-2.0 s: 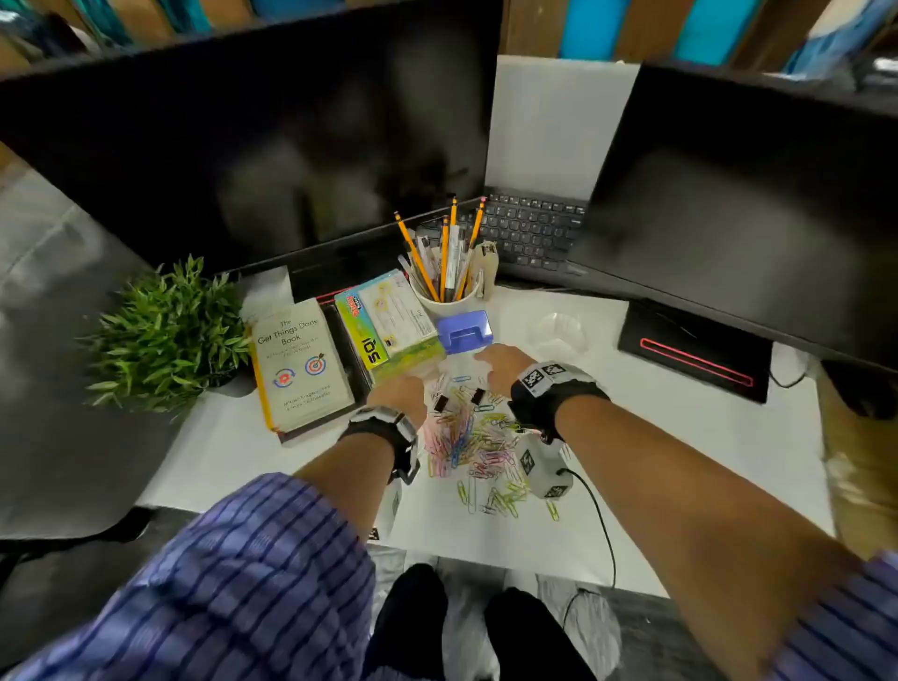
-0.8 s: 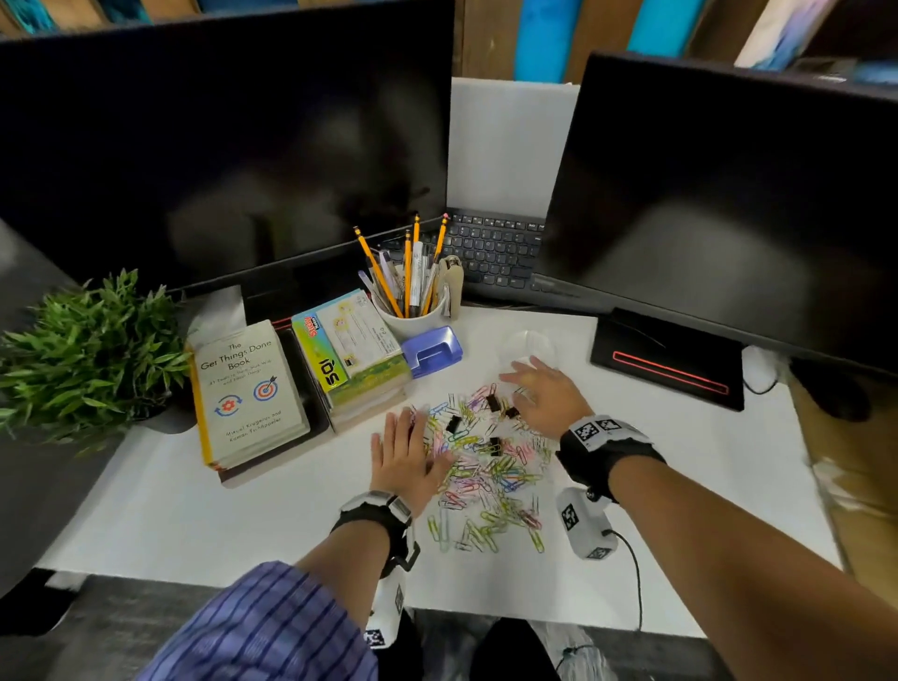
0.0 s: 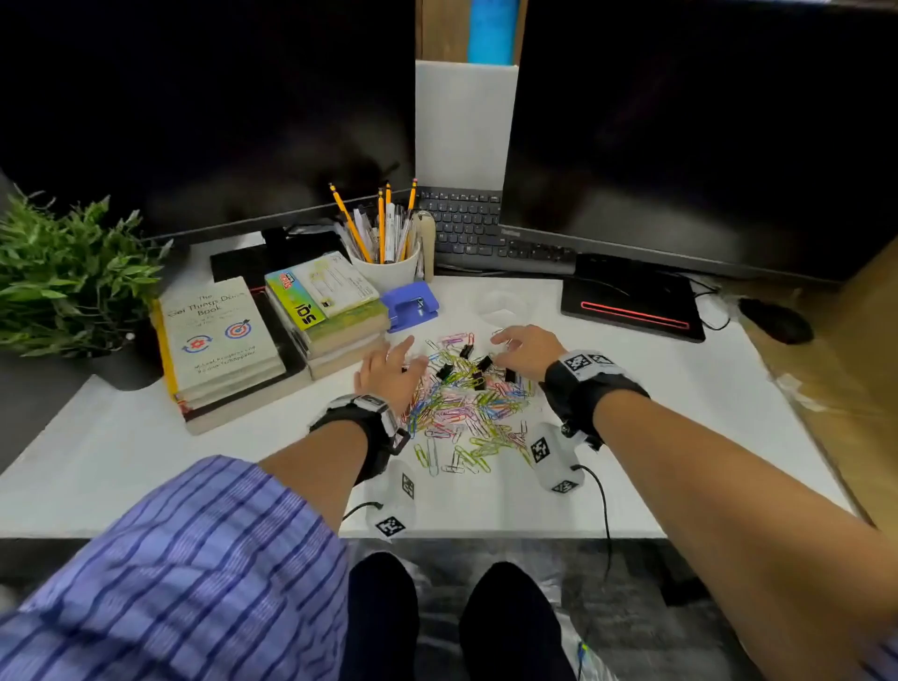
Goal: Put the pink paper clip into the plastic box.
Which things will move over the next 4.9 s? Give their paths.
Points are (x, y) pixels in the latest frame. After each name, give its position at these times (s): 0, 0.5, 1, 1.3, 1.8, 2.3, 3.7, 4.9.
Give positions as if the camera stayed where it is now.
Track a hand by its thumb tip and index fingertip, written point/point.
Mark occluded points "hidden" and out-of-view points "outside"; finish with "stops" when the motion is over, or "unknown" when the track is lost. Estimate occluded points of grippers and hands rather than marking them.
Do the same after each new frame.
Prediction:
clear round plastic box: (501, 309) (501, 309) (501, 309) (501, 309) (501, 309) (501, 309) (496, 310) (485, 330)
pink paper clip: hidden hidden hidden hidden hidden hidden (435, 356) (477, 298)
left hand: (419, 342)/(380, 302) (433, 351)/(423, 307) (402, 366)/(387, 348) (386, 367)/(389, 353) (402, 361)/(405, 354) (398, 366)/(401, 358) (442, 374)/(442, 370) (484, 303)/(481, 311)
right hand: (496, 361)/(493, 345) (440, 392)/(453, 363) (458, 379)/(461, 385) (469, 363)/(473, 362) (461, 331)/(464, 341) (430, 346)/(412, 341) (509, 310)/(496, 317) (497, 298)/(486, 285)

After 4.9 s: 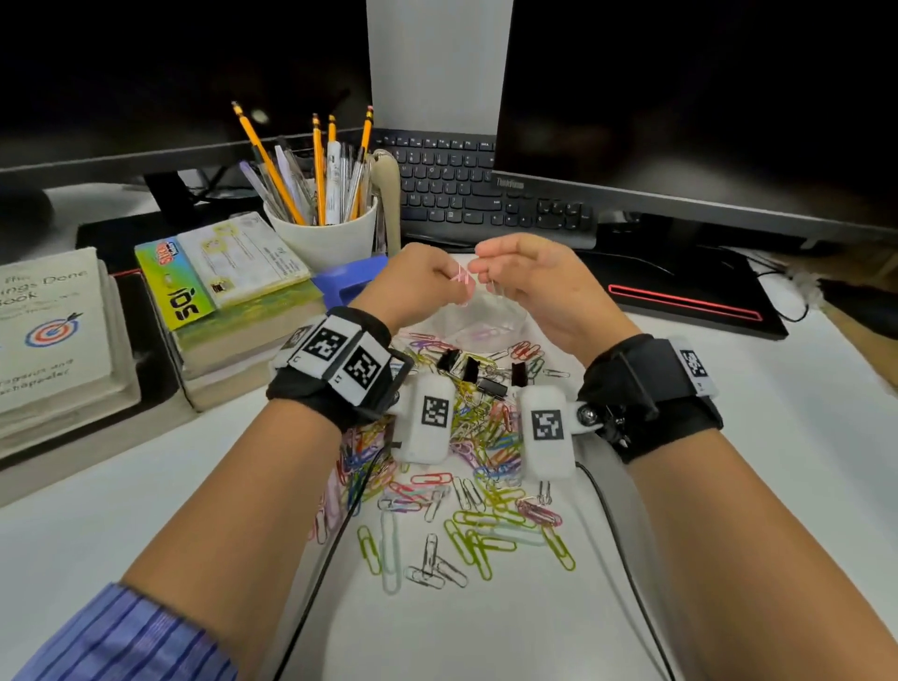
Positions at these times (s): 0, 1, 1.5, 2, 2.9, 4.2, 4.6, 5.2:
pile of colored paper clips and black binder clips: (470, 442) (470, 442) (470, 442) (470, 442) (470, 442) (442, 406) (448, 414) (446, 404)
pink paper clip: (463, 277) (473, 339) (473, 339) (473, 339) hidden hidden hidden hidden
left hand: (474, 284)/(468, 296) (463, 273)/(478, 284) (481, 308)/(469, 306) (484, 263)/(484, 267) (326, 551)/(279, 442) (417, 474)/(366, 393) (398, 465)/(331, 415) (356, 467)/(303, 411)
right hand: (493, 275)/(477, 256) (499, 299)/(468, 305) (482, 320)/(481, 328) (488, 303)/(483, 318) (521, 547)/(534, 455) (451, 476)/(470, 435) (492, 489)/(518, 457) (539, 376)/(528, 359)

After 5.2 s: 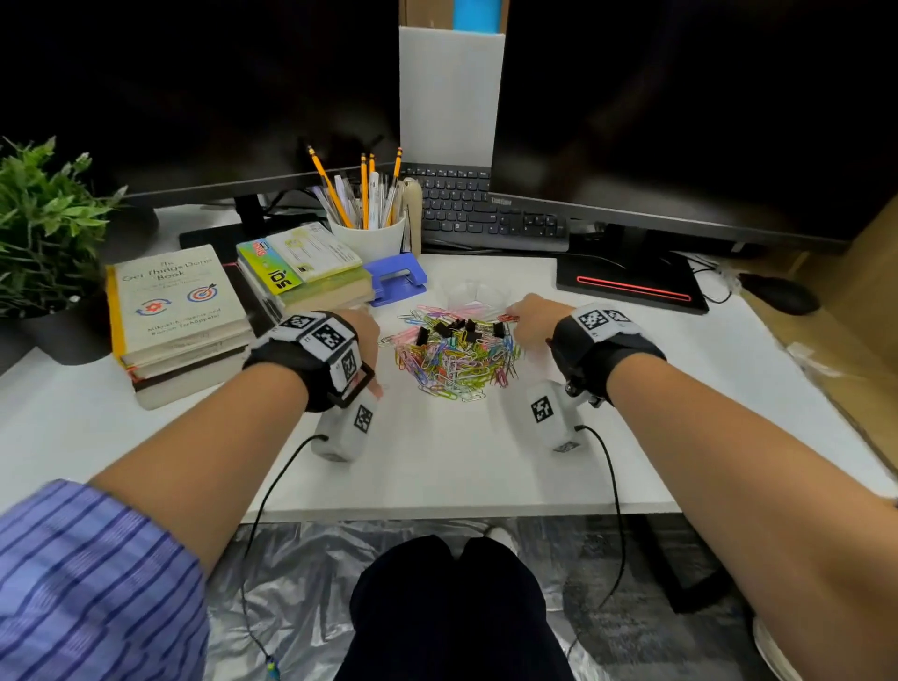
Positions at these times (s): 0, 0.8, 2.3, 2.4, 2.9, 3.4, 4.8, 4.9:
pile of colored paper clips and black binder clips: (456, 357) (457, 355) (457, 327) stops
left hand: (396, 388)/(356, 357) (433, 369)/(416, 323) (458, 359)/(465, 346) (459, 358)/(463, 346) (465, 361)/(463, 349) (465, 335)/(467, 331) (455, 343)/(461, 339) (454, 342)/(459, 337)
right hand: (522, 332)/(516, 325) (474, 380)/(478, 370) (483, 359)/(480, 349) (482, 352)/(480, 347) (501, 373)/(485, 360) (487, 330)/(485, 324) (478, 369)/(454, 379) (474, 376)/(450, 387)

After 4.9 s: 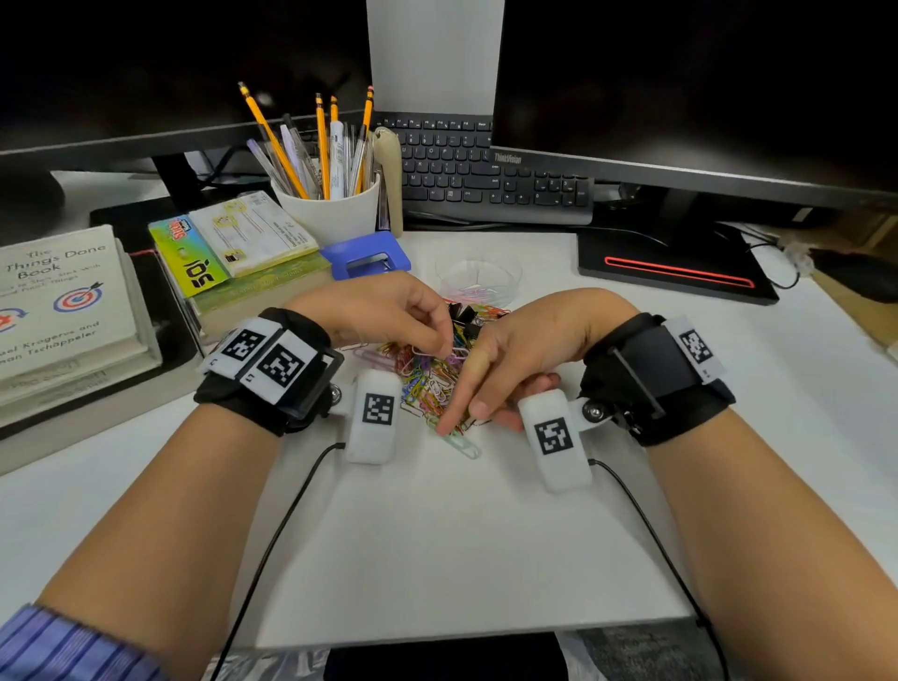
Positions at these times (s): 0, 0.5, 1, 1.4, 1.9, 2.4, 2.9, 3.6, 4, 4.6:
small bunch of pink paper clips: hidden (435, 330) (446, 317) (451, 321) (442, 329) (447, 333) (451, 337) (411, 304) (443, 299) (453, 299)
large pale green paper clip: (459, 442) (456, 424) (454, 408) (454, 408) (454, 408) (454, 408) (454, 408) (451, 403) (462, 285) hidden
left hand: (445, 357)/(453, 352) (445, 320)/(445, 320) (446, 320)/(454, 306) (452, 313)/(455, 306) (448, 329)/(457, 313) (442, 346)/(454, 323) (449, 353)/(454, 335) (414, 313)/(408, 316) (429, 310)/(433, 300) (441, 303)/(444, 276)
right hand: (475, 410)/(441, 423) (480, 362)/(460, 357) (478, 374)/(468, 365) (489, 346)/(481, 338) (499, 260)/(484, 257) (484, 291)/(472, 252) (486, 385)/(466, 390) (466, 409)/(466, 399) (479, 301)/(465, 270) (469, 294)/(463, 290)

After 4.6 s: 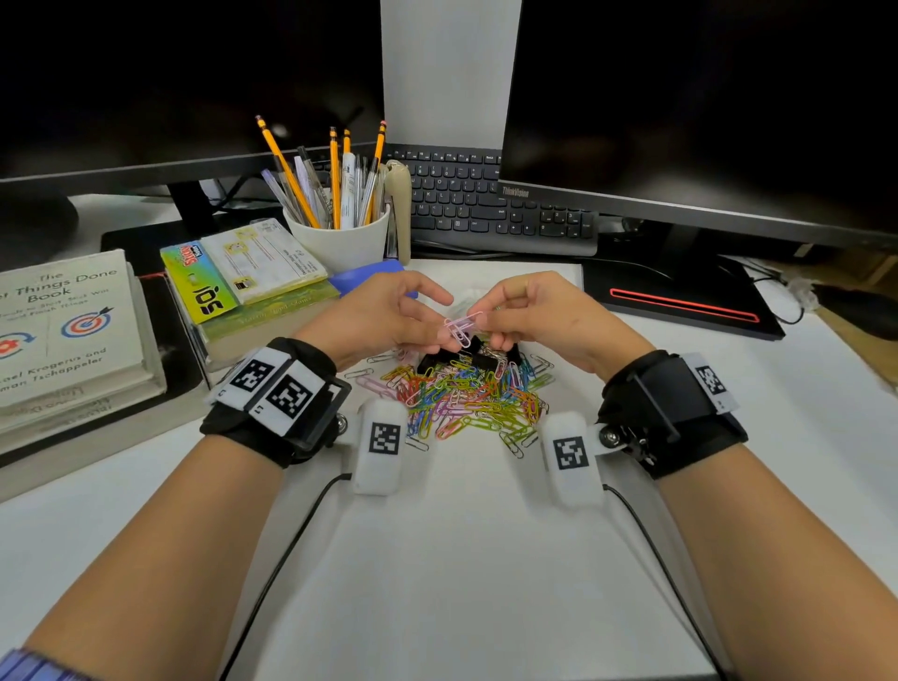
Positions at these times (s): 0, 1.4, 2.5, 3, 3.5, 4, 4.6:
small bunch of pink paper clips: (460, 330) (427, 326) (424, 326) (427, 315) (452, 316) (438, 295) (459, 306)
left hand: (448, 334)/(452, 307) (412, 305)/(419, 312) (413, 340)/(413, 348) (428, 319)/(425, 329) (449, 339)/(454, 333) (431, 304)/(431, 301) (428, 288)/(426, 294)
right hand: (476, 325)/(471, 321) (473, 342)/(445, 331) (510, 302)/(483, 283) (483, 312)/(457, 286) (459, 338)/(449, 308) (476, 346)/(467, 334) (475, 307)/(470, 292)

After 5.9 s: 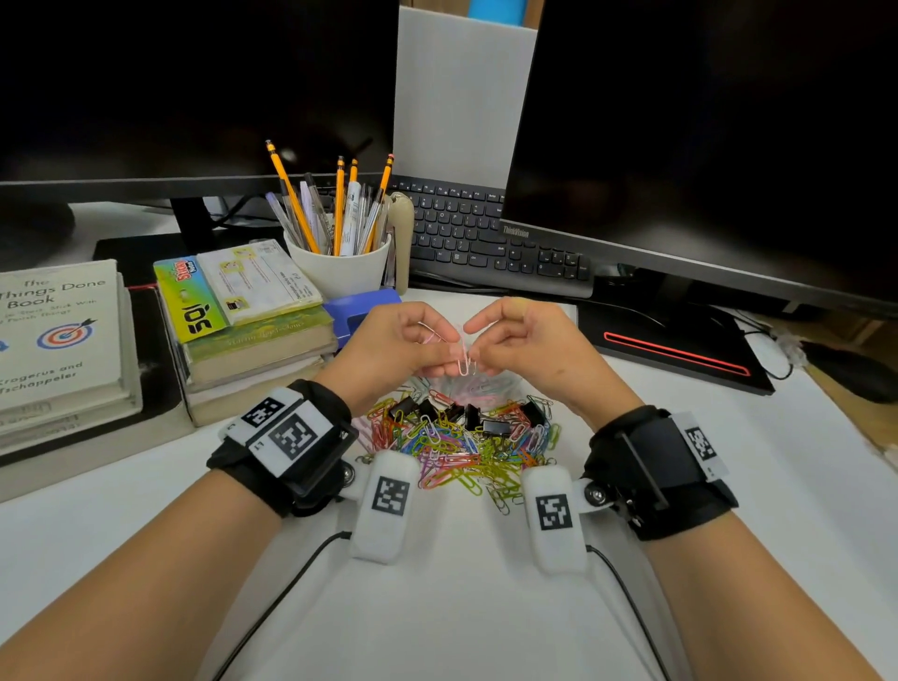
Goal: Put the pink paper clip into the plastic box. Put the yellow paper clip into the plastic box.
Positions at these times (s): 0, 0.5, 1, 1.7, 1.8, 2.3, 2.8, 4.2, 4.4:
left hand: (461, 349)/(456, 340) (420, 332)/(448, 330) (444, 350)/(446, 320) (405, 376)/(421, 351) (411, 383)/(427, 357) (417, 387)/(423, 362) (431, 394)/(426, 388) (380, 424)/(369, 411) (406, 450)/(387, 431)
right hand: (467, 353)/(464, 331) (480, 354)/(461, 344) (489, 355)/(455, 364) (478, 391)/(469, 376) (479, 408)/(464, 383) (556, 390)/(545, 382) (530, 410)/(537, 411) (417, 426)/(388, 421) (424, 429)/(402, 424)

